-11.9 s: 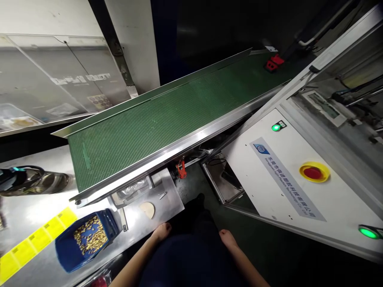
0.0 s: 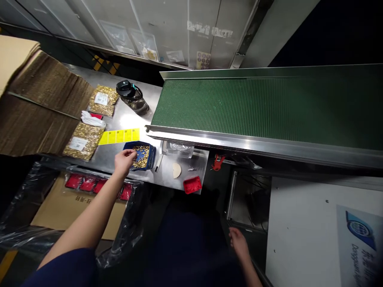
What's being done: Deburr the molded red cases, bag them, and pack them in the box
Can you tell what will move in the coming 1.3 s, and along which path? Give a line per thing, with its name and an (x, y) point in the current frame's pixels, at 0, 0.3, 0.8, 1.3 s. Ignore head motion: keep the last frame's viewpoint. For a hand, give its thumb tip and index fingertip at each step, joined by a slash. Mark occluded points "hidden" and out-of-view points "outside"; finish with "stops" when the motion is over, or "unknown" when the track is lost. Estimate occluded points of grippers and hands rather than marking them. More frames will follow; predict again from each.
small brass inserts: (134, 151) (198, 200) (252, 232) (262, 247)
left hand: (138, 150)/(136, 153) (199, 200)/(195, 190) (251, 238)/(248, 220) (258, 251)/(253, 223)
right hand: (229, 222)/(228, 228) (226, 218)/(220, 210) (259, 228)/(249, 229) (271, 247)/(263, 239)

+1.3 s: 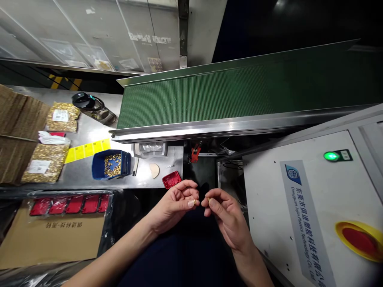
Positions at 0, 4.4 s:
left hand: (196, 204)/(197, 187) (329, 149)/(311, 148)

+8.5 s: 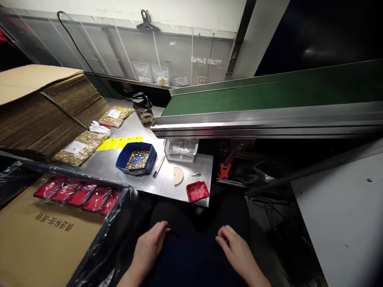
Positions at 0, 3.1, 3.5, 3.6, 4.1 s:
red molded plastic case: (197, 191) (197, 191) (197, 191) (197, 191) (186, 195)
left hand: (168, 231)/(170, 231) outside unknown

